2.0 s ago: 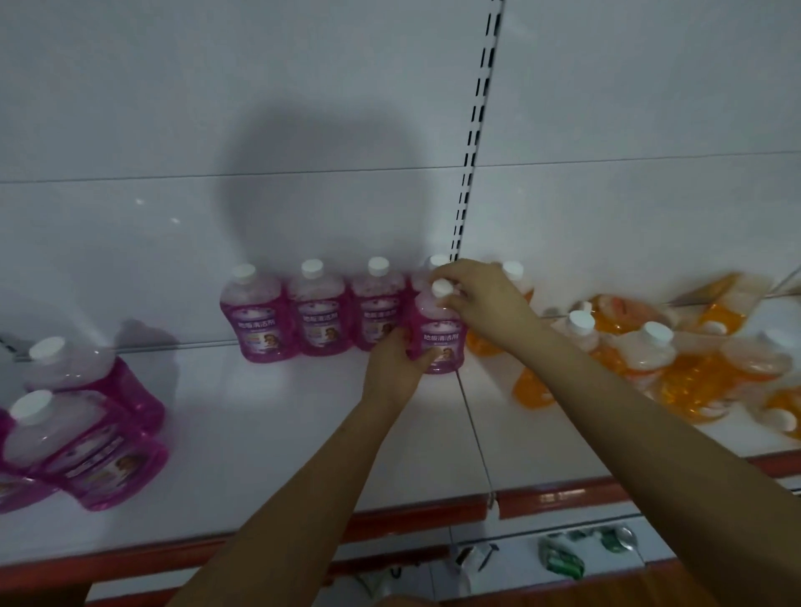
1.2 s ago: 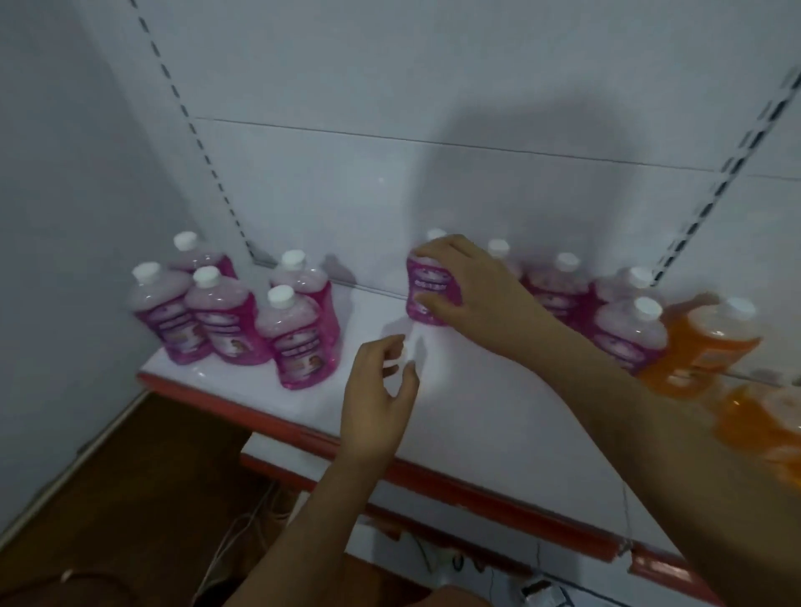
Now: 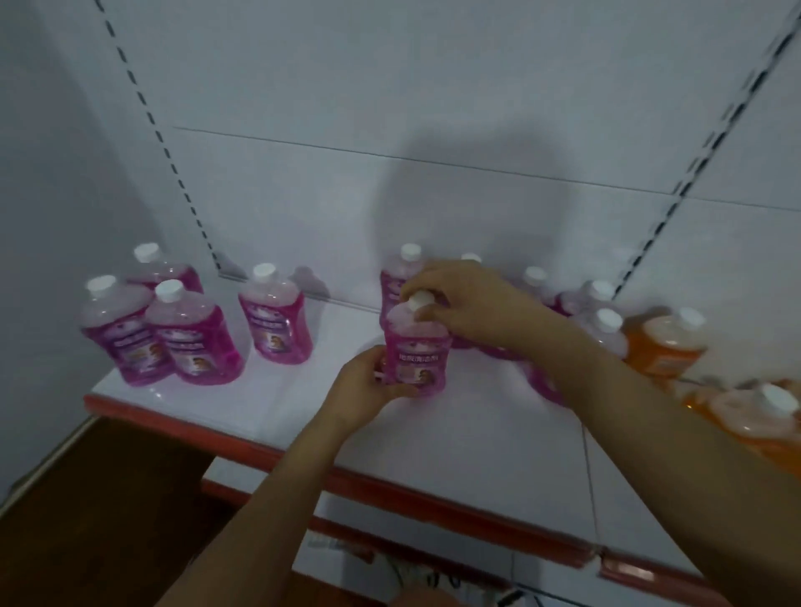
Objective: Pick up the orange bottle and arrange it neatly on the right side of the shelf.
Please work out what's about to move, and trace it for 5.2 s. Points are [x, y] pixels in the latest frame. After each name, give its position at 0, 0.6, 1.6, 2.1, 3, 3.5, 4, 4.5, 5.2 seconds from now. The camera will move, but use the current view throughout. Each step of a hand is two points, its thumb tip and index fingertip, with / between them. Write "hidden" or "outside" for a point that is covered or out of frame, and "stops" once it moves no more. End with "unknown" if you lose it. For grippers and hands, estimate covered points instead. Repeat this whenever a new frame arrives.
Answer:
pink cleaner bottle: [417, 347] [515, 343] [508, 334] stops
pink cleaner bottle: [275, 317] [275, 317] [273, 320] [353, 320] [452, 332] [445, 325] stops
pink cleaner bottle: [194, 335] [194, 335] [194, 335] [194, 335] [194, 335] [194, 335] [190, 333] [240, 329] [379, 316]
left hand: [419, 390]/[406, 364] [495, 378]/[485, 360] [309, 338]/[253, 310] [379, 354]/[335, 325] [418, 348]/[403, 331] [197, 391]/[162, 378] [194, 383]/[170, 360] [237, 369]/[226, 342] [386, 348]/[383, 332]
right hand: [417, 310]/[403, 296] [533, 313]/[518, 298] [254, 290]/[249, 266] [340, 283]/[351, 278] [421, 282]/[422, 263] [168, 312]/[165, 279] [147, 300]/[161, 291] [205, 276]/[212, 274] [372, 281]/[378, 273]

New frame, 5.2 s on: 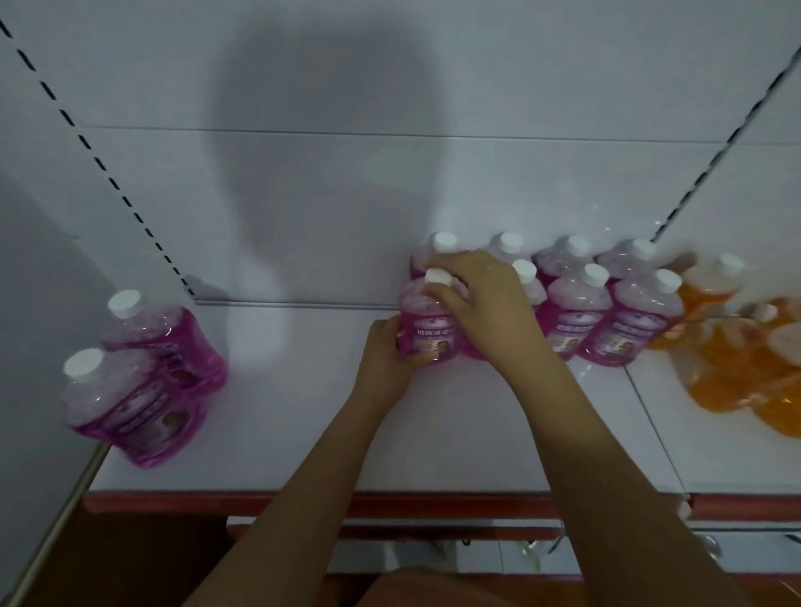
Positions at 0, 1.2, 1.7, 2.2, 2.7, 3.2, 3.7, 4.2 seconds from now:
pink cleaner bottle: [131, 408] [119, 416] [183, 403] [328, 306] [374, 286] [374, 271] stops
pink cleaner bottle: [169, 344] [169, 344] [169, 344] [169, 344] [169, 344] [169, 344] [152, 357] [257, 337]
left hand: [440, 352]/[423, 333] [158, 444]/[73, 431] [215, 430]/[185, 410] [337, 340]/[318, 312] [375, 312]/[364, 291] [290, 291]/[288, 278] [207, 380]/[128, 364] [294, 363]/[256, 334]
right hand: [428, 286]/[428, 275] [68, 376]/[46, 334] [149, 367]/[133, 347] [321, 266]/[321, 246] [376, 252]/[380, 237] [264, 218]/[275, 204] [122, 323]/[118, 300] [248, 299]/[243, 285]

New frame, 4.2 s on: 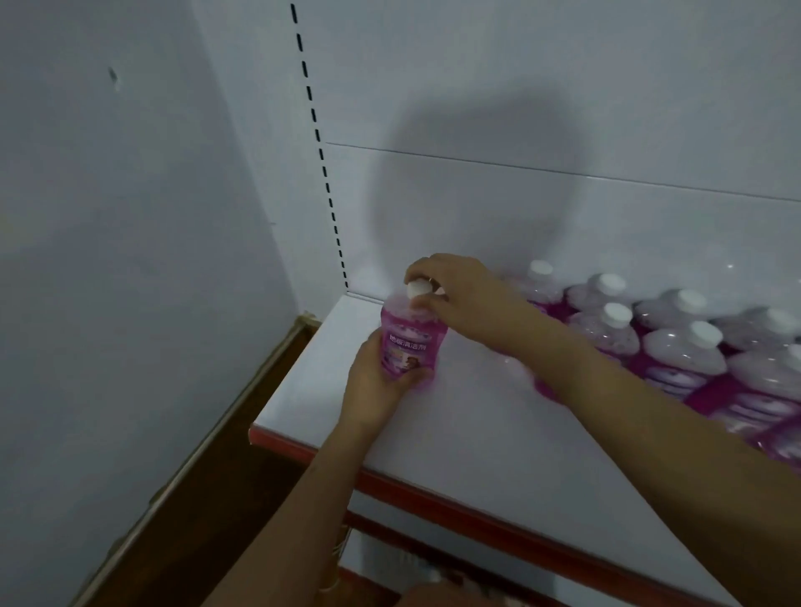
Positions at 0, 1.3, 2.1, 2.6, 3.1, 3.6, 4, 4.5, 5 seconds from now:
pink cleaner bottle: [412, 335] [527, 338] stops
left hand: [430, 367]/[403, 332] [509, 339]/[518, 311] outside outside outside outside outside outside outside
right hand: [415, 300]/[412, 287] [621, 217]/[623, 184] unknown

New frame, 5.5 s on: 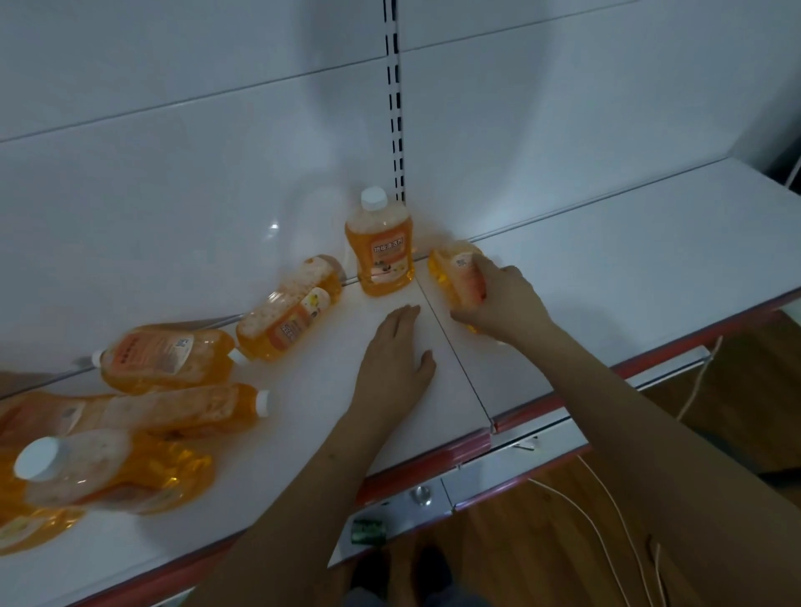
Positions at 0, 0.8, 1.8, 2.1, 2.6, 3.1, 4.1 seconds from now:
orange cleaner bottle: [461, 279] [404, 293] [397, 281] stops
orange cleaner bottle: outside outside outside outside outside outside [127, 293]
left hand: [429, 347]/[413, 300] [417, 328]/[404, 293] [287, 406]/[289, 386] [11, 589]/[45, 573] outside outside [128, 383]/[120, 320]
right hand: [448, 312]/[472, 262] [402, 314]/[404, 272] [129, 329]/[135, 240] outside outside outside outside

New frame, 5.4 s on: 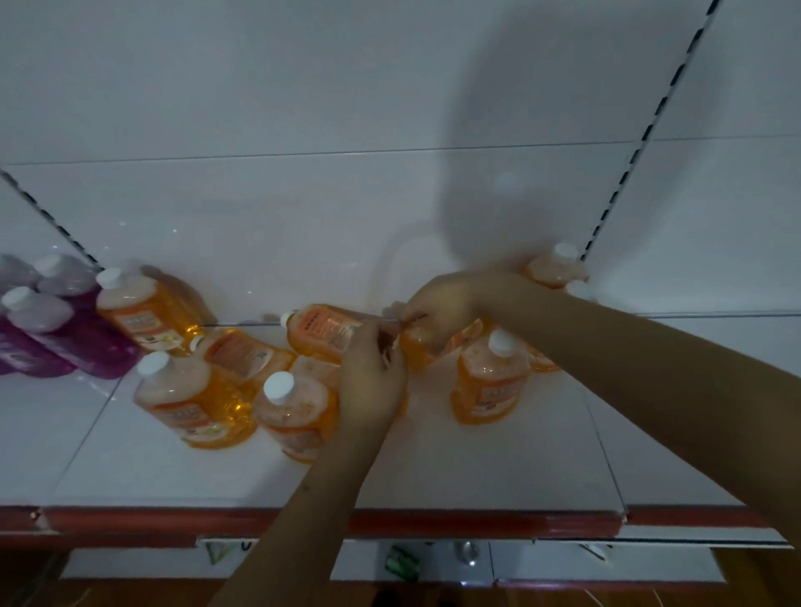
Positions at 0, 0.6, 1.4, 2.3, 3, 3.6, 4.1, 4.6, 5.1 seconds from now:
orange cleaner bottle: [489, 378] [489, 378] [489, 378] [493, 332] [478, 335] stops
orange cleaner bottle: [441, 338] [449, 292] [486, 272] stops
orange cleaner bottle: [298, 415] [298, 415] [298, 415] [298, 415] [300, 425] [319, 382] [422, 298] [419, 304] [411, 283]
orange cleaner bottle: [323, 375] [323, 375] [323, 375] [323, 375] [323, 375] [323, 375] [323, 375] [323, 375] [342, 398]
left hand: [393, 348]/[401, 329] [460, 324]/[440, 306] [447, 372]/[449, 325] [484, 354]/[475, 330] [326, 455]/[295, 412] [356, 422]/[311, 384] [421, 321]/[404, 291] [403, 305]/[396, 278] [327, 404]/[342, 352]
right hand: [428, 353]/[400, 328] [463, 292]/[457, 264] [486, 337]/[473, 303] [489, 294]/[484, 267] [278, 410]/[281, 385] [305, 345]/[303, 326] [425, 268]/[429, 261] [420, 272]/[406, 241] [367, 417]/[369, 377]

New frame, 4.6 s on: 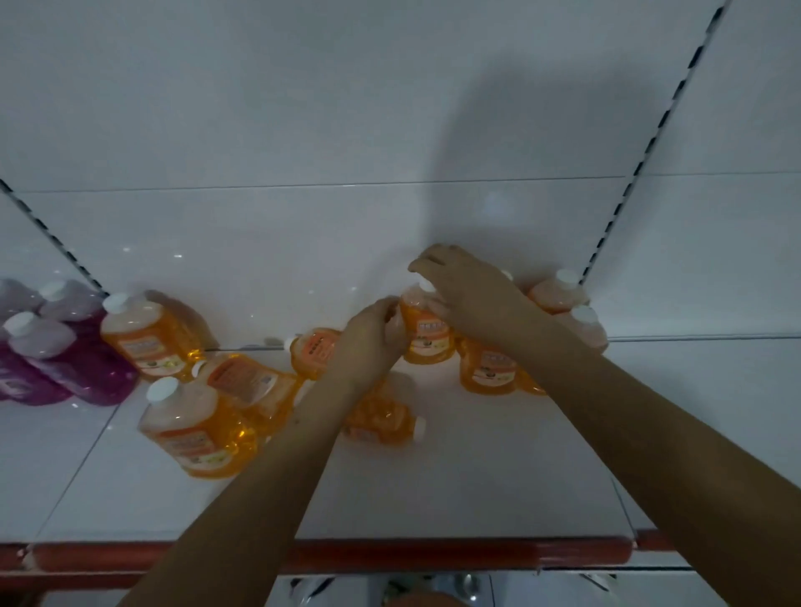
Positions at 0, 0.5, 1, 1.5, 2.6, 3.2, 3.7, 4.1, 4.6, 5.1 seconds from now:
orange cleaner bottle: [427, 328] [421, 305] stops
orange cleaner bottle: [379, 419] [353, 427] [392, 408] [429, 370] [409, 364] stops
orange cleaner bottle: [315, 352] [315, 352] [315, 352] [315, 352] [326, 358] [313, 333] [351, 322] [367, 322] [356, 329] [356, 329]
left hand: [409, 329]/[401, 302] [333, 429]/[348, 376] [396, 428]/[387, 389] [432, 373]/[414, 345] [315, 421]/[317, 396] [317, 373]/[341, 358] [363, 360]/[345, 332] [376, 347]/[371, 334] [352, 358]/[343, 327] [172, 461]/[154, 449]
right hand: [427, 296]/[413, 267] [375, 443]/[376, 401] [396, 381]/[407, 329] [431, 349]/[418, 304] [318, 390]/[326, 338] [300, 330]/[298, 305] [341, 287]/[352, 281] [359, 291]/[365, 273] [345, 282]/[355, 255] [148, 408]/[150, 367]

